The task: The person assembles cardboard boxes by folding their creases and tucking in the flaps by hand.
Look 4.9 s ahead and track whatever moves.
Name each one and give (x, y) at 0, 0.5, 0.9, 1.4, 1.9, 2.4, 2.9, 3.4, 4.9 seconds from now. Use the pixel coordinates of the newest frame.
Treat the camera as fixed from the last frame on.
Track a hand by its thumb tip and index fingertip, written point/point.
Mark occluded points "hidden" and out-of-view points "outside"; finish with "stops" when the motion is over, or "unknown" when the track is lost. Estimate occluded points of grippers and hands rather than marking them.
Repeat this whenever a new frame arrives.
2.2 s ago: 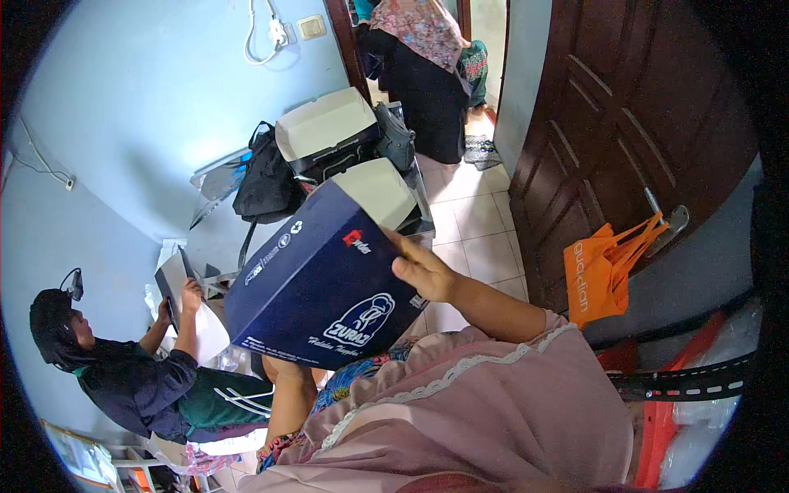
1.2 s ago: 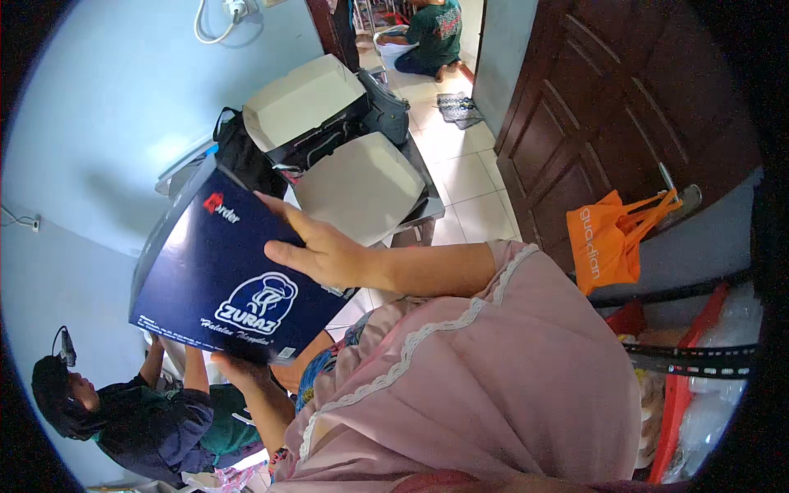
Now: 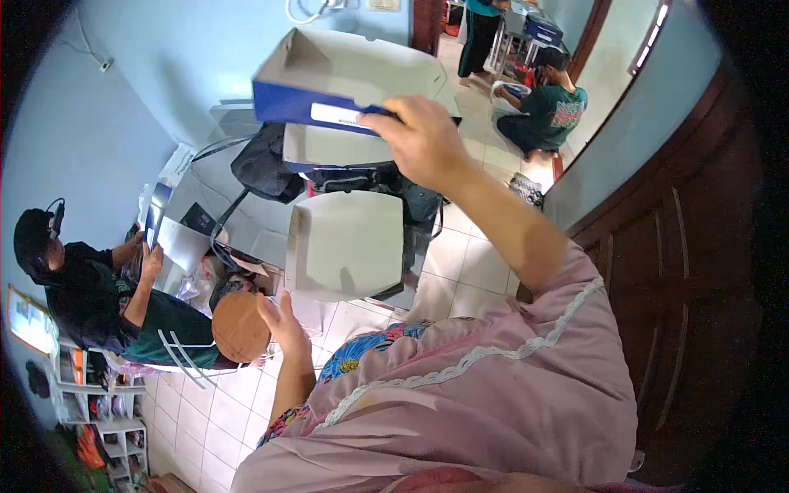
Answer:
navy cardboard box: (351, 84) (342, 109) (455, 83) (559, 98) (538, 71) (511, 43) (501, 34) (509, 6) hidden
navy cardboard box: (335, 149) (335, 154) (443, 119) (552, 109) (533, 84) (506, 52) (497, 42) hidden hidden
navy cardboard box: (346, 244) (340, 242) (346, 232) (358, 208) (329, 224) (362, 193) (420, 156) (473, 87) (545, 63)
left hand: (285, 293)/(263, 292) (324, 288)/(327, 287) (296, 286)/(309, 277) (294, 278)/(303, 258) (269, 293)/(278, 282) (289, 279)/(293, 260) (350, 248)/(343, 232) (400, 171)/(387, 157) (493, 89)/(467, 69)
right hand: (389, 142)/(370, 122) (374, 148)/(372, 149) (511, 91)/(512, 81) (572, 86)/(572, 84) (548, 61)/(553, 58) (520, 41)/(523, 38) (509, 36)/(508, 32) (493, 27)/(483, 25) (539, 72)/(512, 72)

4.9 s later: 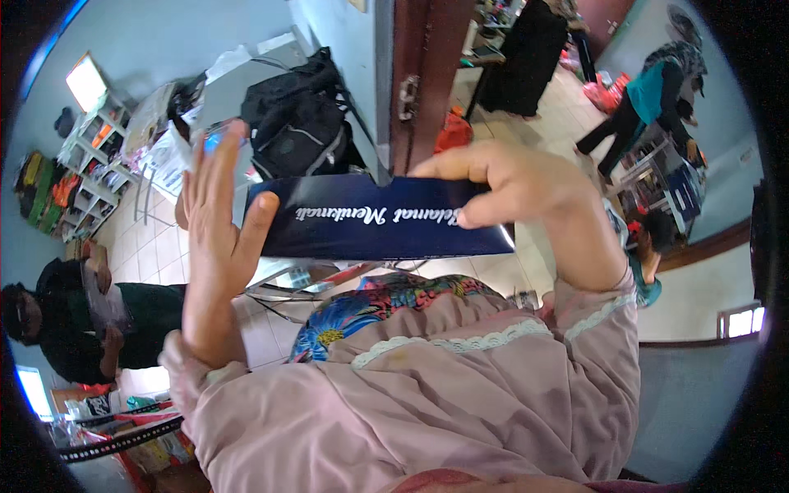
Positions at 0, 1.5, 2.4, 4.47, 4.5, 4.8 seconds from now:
navy cardboard box: (376, 218) (426, 242) (437, 242) (518, 239) (520, 244) (509, 266)
left hand: (271, 197)/(242, 151) (351, 241)/(355, 201) (376, 213)/(382, 196) (462, 220)/(490, 155) (463, 225)/(498, 159) (462, 245)/(484, 189)
right hand: (462, 224)/(405, 186) (487, 214)/(481, 182) (465, 210)/(463, 187) (591, 229)/(610, 199) (586, 228)/(603, 194) (566, 233)/(577, 208)

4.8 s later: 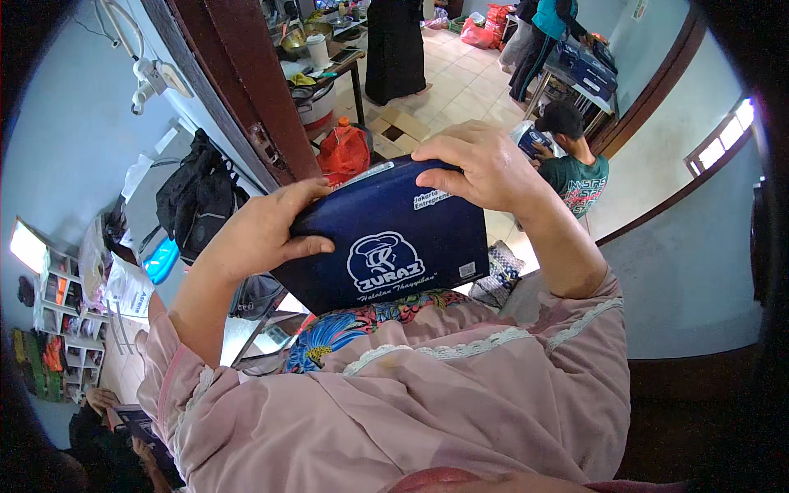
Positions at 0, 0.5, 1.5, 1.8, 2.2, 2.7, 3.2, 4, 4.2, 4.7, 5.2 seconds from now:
navy cardboard box: (385, 240) (383, 249) (399, 254) (390, 243) (388, 240) (479, 164) (544, 137) (526, 74) (512, 60) (554, 28) (601, 36)
left hand: (331, 245)/(329, 187) (328, 231)/(321, 206) (321, 233)/(327, 210) (324, 218)/(328, 198) (345, 214)/(350, 200) (430, 127)/(432, 121) (499, 94)/(499, 94) (467, 56)/(470, 59) (455, 46)/(461, 50) (432, 46)/(428, 49) (449, 64)/(444, 61)
right hand: (425, 180)/(424, 151) (425, 186)/(434, 172) (412, 213)/(411, 199) (392, 220)/(388, 204) (373, 221)/(370, 203) (503, 151)/(504, 132) (578, 136)/(583, 119) (570, 85)/(574, 81) (552, 71)/(557, 63) (565, 40)/(580, 28) (599, 49)/(602, 32)

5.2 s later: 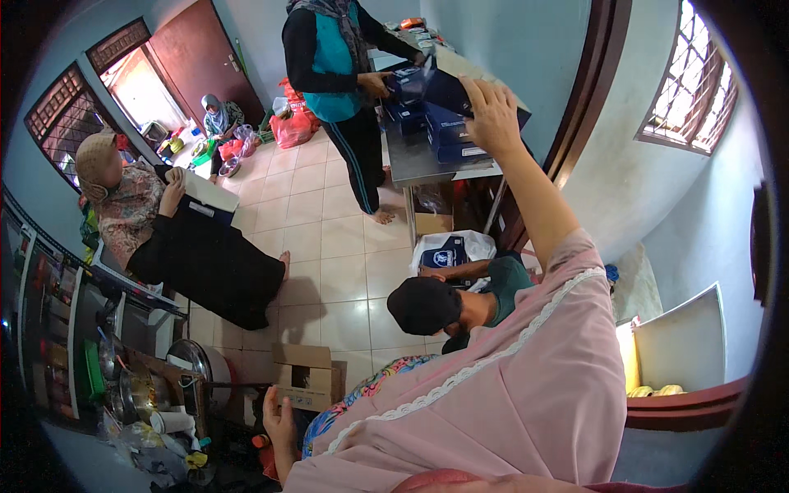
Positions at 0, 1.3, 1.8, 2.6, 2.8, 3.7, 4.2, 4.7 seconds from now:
navy cardboard box: (466, 89) (422, 61) hidden hidden hidden hidden hidden hidden
left hand: (284, 399)/(275, 388) (333, 426)/(317, 414) outside outside outside unknown
right hand: (472, 117)/(464, 76) (417, 181)/(415, 154) (350, 434)/(327, 430) outside outside unknown

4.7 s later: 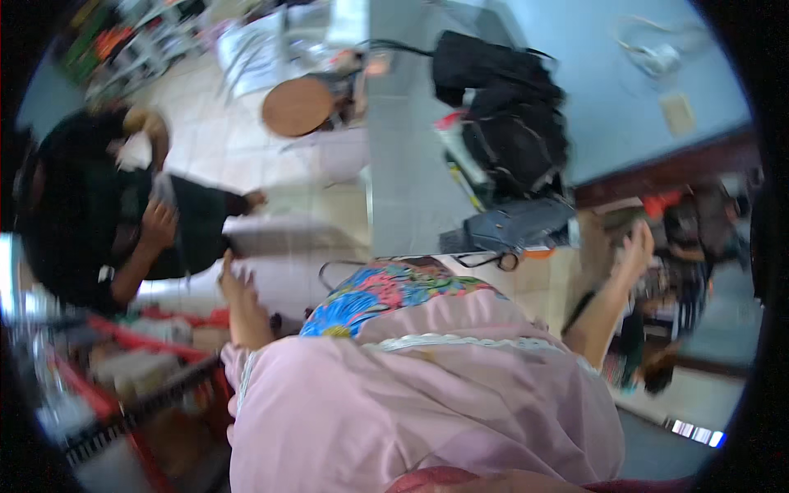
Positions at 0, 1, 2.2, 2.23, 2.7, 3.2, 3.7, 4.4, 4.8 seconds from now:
navy cardboard box blank: (164, 216) (164, 216) (164, 216) (164, 216) (261, 154) (253, 168) (239, 189) (400, 247) (440, 234)
left hand: (227, 257)/(225, 261) (356, 157)/(360, 149) (262, 162)/(270, 154) (250, 167)/(259, 158) (199, 199)/(209, 183) (203, 195)/(227, 168) (156, 236)/(179, 195) (272, 220)/(261, 154) (362, 167)/(370, 146)
right hand: (640, 221)/(643, 219) (557, 296)/(565, 284) (513, 300)/(519, 283) (511, 300)/(516, 283) (458, 281)/(461, 261) (338, 235)/(311, 188) (335, 237)/(338, 218) (555, 249)/(563, 212) (582, 243)/(607, 224)

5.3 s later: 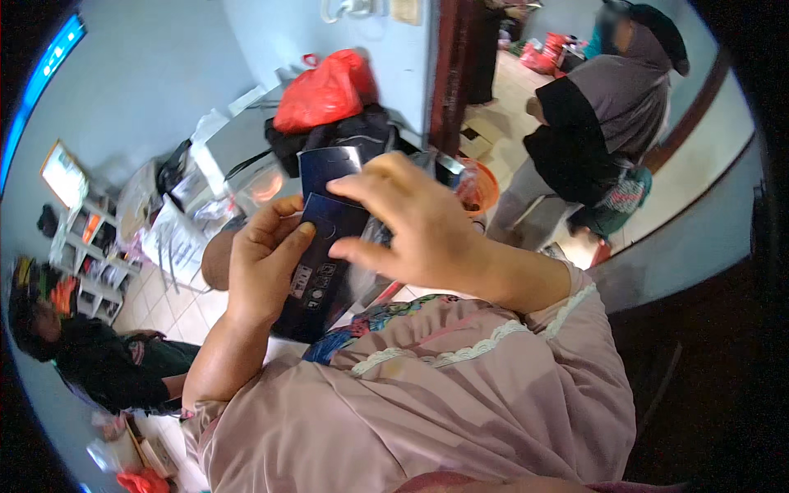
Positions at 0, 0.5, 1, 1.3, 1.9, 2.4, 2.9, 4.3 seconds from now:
navy cardboard box blank: (333, 246) (494, 169) (550, 107) (531, 156) (535, 144) (550, 131) (566, 131) (557, 158)
left hand: (307, 226)/(310, 198) (407, 38)/(431, 74) (487, 83)/(489, 64) (536, 129)/(538, 104) (547, 144)/(549, 111) (541, 145)/(538, 114) (532, 137)/(534, 117) (354, 112)/(378, 91)
right hand: (348, 244)/(344, 177) (456, 200)/(481, 102) (582, 116)/(586, 104) (583, 131)/(580, 138) (592, 129)/(582, 134) (587, 135)/(588, 138) (581, 144)/(585, 140) (631, 150)/(612, 112)

